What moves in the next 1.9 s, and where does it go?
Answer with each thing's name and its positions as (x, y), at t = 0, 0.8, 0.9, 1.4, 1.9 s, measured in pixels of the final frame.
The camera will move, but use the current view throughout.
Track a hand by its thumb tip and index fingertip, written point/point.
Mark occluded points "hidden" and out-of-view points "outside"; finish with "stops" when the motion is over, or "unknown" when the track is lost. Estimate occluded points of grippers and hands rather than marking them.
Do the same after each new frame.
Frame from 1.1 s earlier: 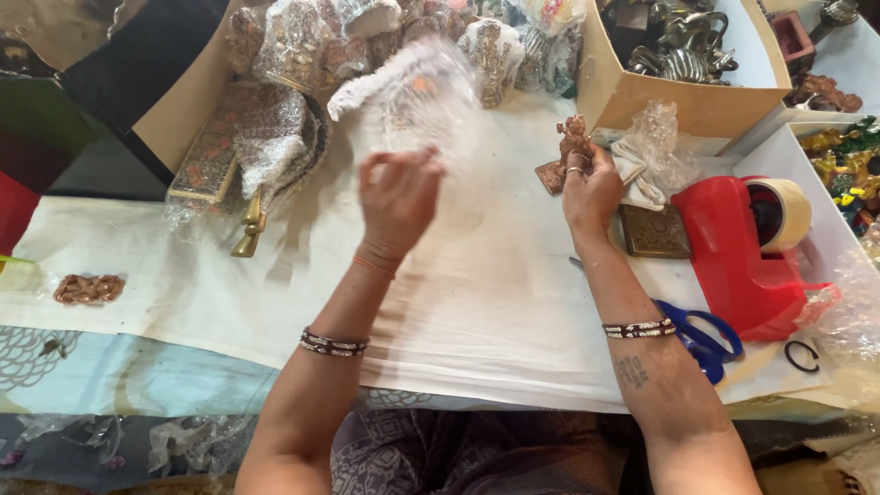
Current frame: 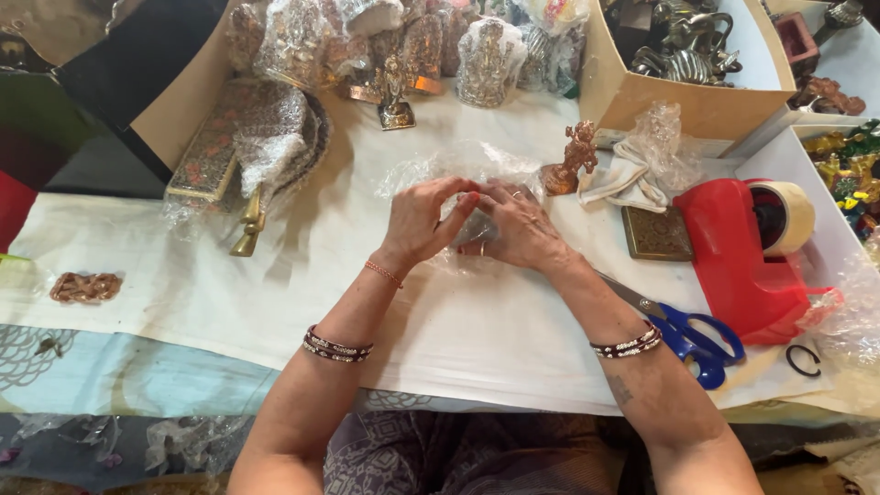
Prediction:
left hand: (470, 191)/(473, 186) (473, 241)/(447, 175) (456, 213)/(428, 165) (489, 220)/(476, 181) (491, 245)/(474, 194)
right hand: (465, 249)/(469, 197) (473, 220)/(483, 180) (473, 221)/(484, 181) (480, 226)/(490, 176) (571, 143)/(622, 126)

